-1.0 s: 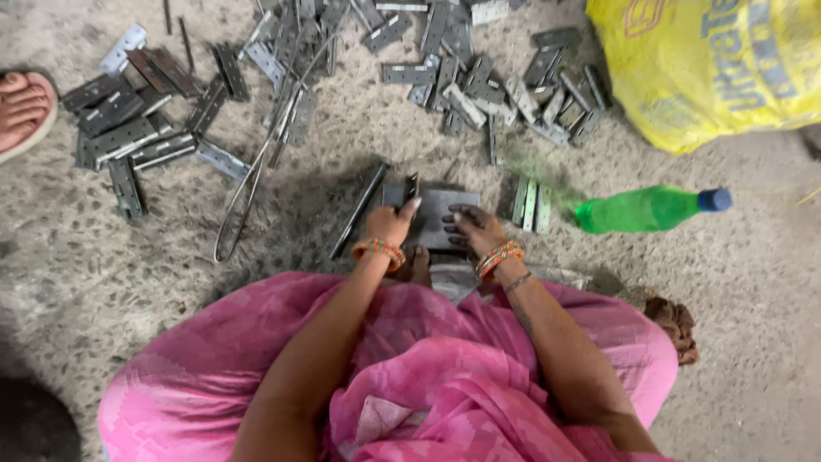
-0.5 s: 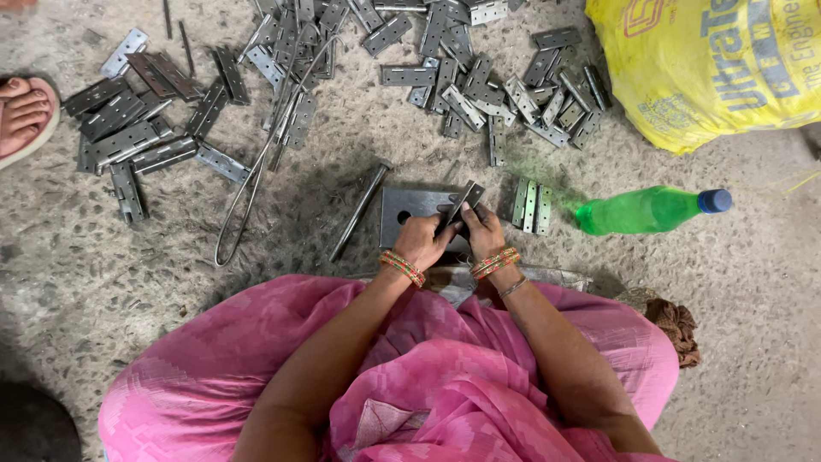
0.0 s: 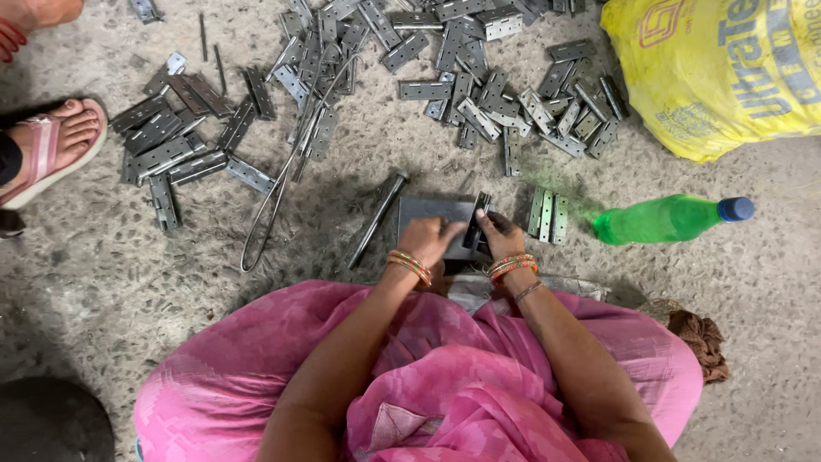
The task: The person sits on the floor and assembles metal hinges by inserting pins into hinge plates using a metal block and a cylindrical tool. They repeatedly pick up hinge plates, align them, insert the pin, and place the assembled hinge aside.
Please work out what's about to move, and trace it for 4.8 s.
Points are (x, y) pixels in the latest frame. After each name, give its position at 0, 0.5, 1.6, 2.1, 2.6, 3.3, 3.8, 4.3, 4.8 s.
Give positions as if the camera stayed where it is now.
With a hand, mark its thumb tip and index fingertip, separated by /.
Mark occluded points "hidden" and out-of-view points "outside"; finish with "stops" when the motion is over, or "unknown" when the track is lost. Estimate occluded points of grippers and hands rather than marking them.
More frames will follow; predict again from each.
steel bolt-shaped striking tool: (378, 219) (377, 208) (434, 224) (436, 185) (427, 213) (443, 216) (453, 218) (447, 231) (427, 224)
shiny metal hinge: (477, 221) (467, 211) (474, 220) (463, 220) (452, 225) (479, 230) (479, 228) (485, 223) (490, 223)
left hand: (463, 223)/(444, 227) (363, 223)/(354, 214) (423, 233)/(417, 223) (428, 212)/(422, 206) (416, 227)/(404, 229) (426, 230)/(417, 222) (434, 236)/(419, 231) (427, 244)/(415, 241) (414, 238)/(398, 239)
right hand: (476, 209)/(478, 210) (465, 225)/(475, 195) (471, 225)/(479, 219) (473, 226)/(479, 222) (458, 232)/(473, 210) (481, 222)/(498, 217) (478, 220)/(501, 215) (480, 220)/(502, 217) (485, 215)/(498, 208)

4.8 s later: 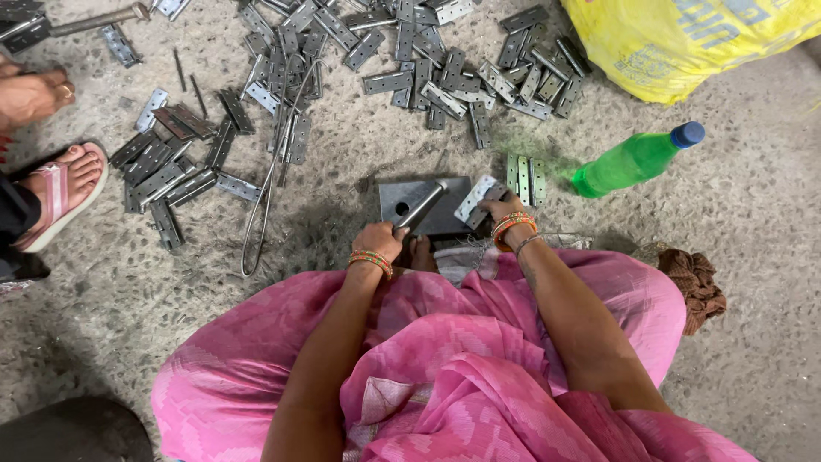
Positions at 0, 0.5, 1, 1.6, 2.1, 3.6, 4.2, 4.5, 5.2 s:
steel bolt-shaped striking tool: (418, 212) (422, 148) (449, 192) (446, 167) (384, 185) (366, 213) stops
shiny metal hinge: (480, 201) (462, 189) (465, 194) (455, 194) (476, 185) (533, 185) stops
dark grey metal hinge: (478, 126) (478, 126) (478, 126) (478, 126) (478, 126) (477, 138) (440, 200) (412, 191) (401, 164)
left hand: (407, 226)/(393, 231) (411, 194)/(403, 196) (435, 215)/(428, 210) (426, 210)/(418, 199) (381, 200)/(376, 204) (413, 208)/(407, 193) (448, 220)/(438, 199) (422, 209)/(417, 207) (414, 194)/(409, 193)
right hand: (472, 194)/(485, 186) (455, 187)/(461, 171) (457, 189)/(462, 173) (455, 191)/(458, 174) (473, 177)/(484, 169) (468, 149)/(479, 144) (471, 179)/(469, 173) (472, 181)/(470, 174) (468, 196)/(466, 185)

